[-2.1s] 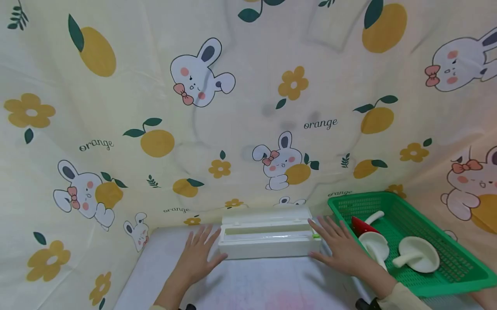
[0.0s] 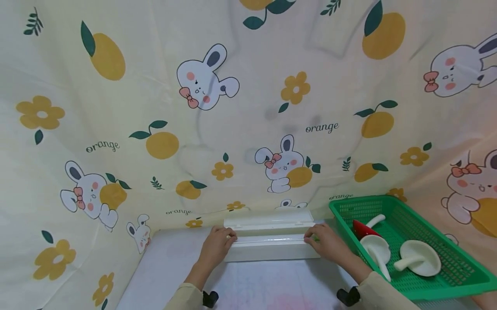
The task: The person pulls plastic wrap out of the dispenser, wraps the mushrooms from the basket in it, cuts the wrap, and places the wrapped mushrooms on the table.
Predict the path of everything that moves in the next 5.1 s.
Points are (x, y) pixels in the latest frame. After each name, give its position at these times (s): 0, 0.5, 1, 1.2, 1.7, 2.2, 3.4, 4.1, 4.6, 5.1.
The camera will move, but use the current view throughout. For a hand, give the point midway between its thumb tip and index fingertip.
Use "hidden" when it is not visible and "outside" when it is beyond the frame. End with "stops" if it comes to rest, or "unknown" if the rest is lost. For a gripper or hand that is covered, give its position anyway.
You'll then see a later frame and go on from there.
sheet of clear plastic wrap: (269, 239) (270, 239) (270, 234) (271, 232) (270, 230) (270, 227) (270, 219) (269, 213) (269, 210) (269, 207)
left hand: (241, 239) (240, 236) (240, 232) (239, 230) (238, 226) (237, 222) (235, 208) (233, 198) (232, 192) (230, 186)
right hand: (309, 242) (309, 237) (310, 231) (310, 229) (310, 223) (310, 218) (313, 204) (315, 194) (315, 187) (316, 180)

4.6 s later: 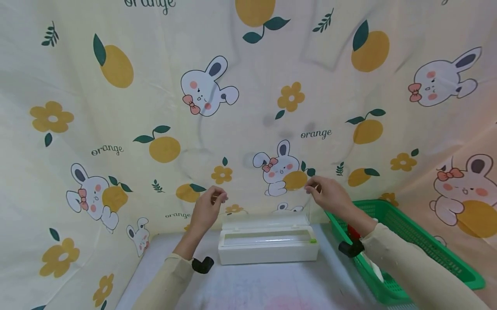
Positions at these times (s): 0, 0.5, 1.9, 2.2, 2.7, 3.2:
sheet of clear plastic wrap: (266, 212) (266, 208) (266, 204) (266, 206) (267, 221) (269, 243)
left hand: (231, 195) (229, 188) (226, 180) (224, 185) (220, 206) (219, 237)
right hand: (310, 190) (311, 183) (313, 173) (315, 180) (318, 208) (325, 250)

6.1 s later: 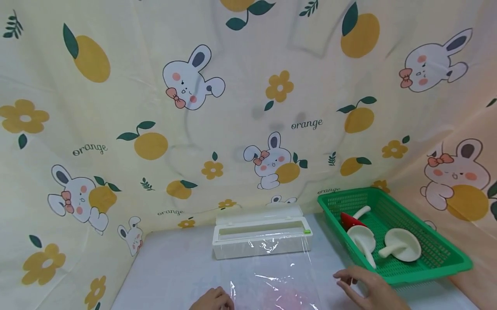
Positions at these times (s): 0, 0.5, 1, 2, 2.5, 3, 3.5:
red-capped toy mushroom with white stem: (363, 242) (363, 242) (362, 239) (364, 239) (368, 229) (338, 218) (293, 248)
right hand: (339, 281) (371, 239) (369, 247) (372, 251) (377, 238) (355, 228) (316, 253)

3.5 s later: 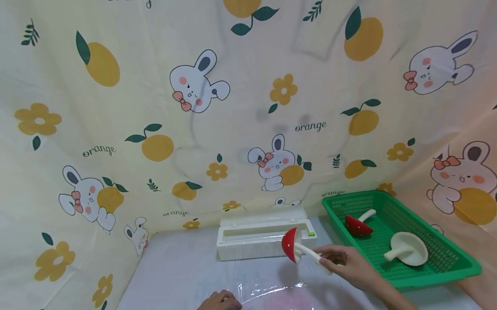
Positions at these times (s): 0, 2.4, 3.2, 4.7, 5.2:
red-capped toy mushroom with white stem: (296, 247) (259, 294) (260, 291) (260, 285) (261, 283)
sheet of clear plastic wrap: (276, 288) (272, 278) (273, 278) (278, 278) (277, 275)
left hand: outside outside (249, 289) (250, 274) (251, 272)
right hand: (320, 255) (285, 289) (293, 282) (320, 304) (306, 272)

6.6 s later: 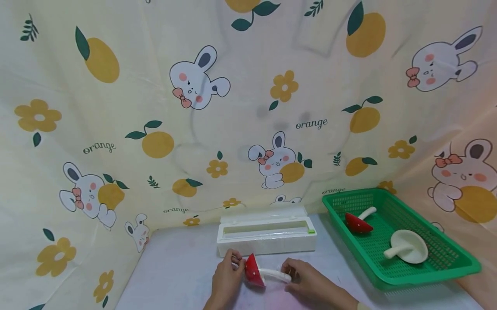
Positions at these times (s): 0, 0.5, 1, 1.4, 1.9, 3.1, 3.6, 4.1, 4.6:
red-capped toy mushroom with white stem: (259, 272) (263, 268) (262, 257) (261, 251) (261, 244) (260, 229) (257, 220) (256, 210) (254, 204)
sheet of clear plastic wrap: (273, 267) (274, 263) (275, 255) (275, 247) (276, 240) (273, 228) (269, 220) (267, 215) (267, 211)
left hand: (247, 260) (253, 266) (257, 261) (258, 255) (260, 245) (258, 233) (255, 224) (253, 214) (252, 207)
right hand: (287, 281) (291, 272) (292, 257) (293, 247) (290, 241) (285, 231) (286, 220) (284, 208) (284, 201)

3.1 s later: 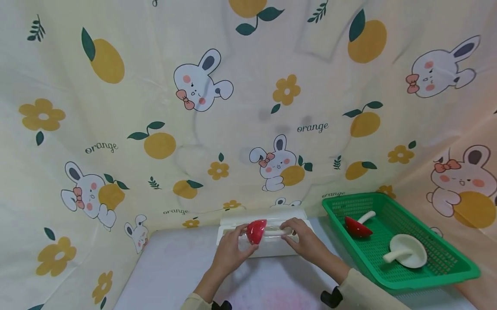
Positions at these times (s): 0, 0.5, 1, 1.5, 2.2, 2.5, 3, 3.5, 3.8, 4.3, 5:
red-capped toy mushroom with white stem: (260, 232) (257, 223) (256, 213) (255, 206) (254, 200) (254, 199) (253, 210) (252, 223) (253, 230) (254, 235) (253, 235)
sheet of clear plastic wrap: (273, 231) (270, 223) (268, 217) (267, 213) (267, 209) (267, 209) (267, 214) (266, 225) (267, 233) (267, 236) (267, 237)
left hand: (258, 235) (255, 226) (254, 216) (253, 209) (252, 204) (251, 204) (250, 214) (251, 226) (252, 233) (252, 234) (247, 233)
right hand: (285, 234) (286, 223) (284, 210) (284, 203) (284, 198) (284, 197) (282, 206) (281, 222) (279, 233) (282, 235) (283, 235)

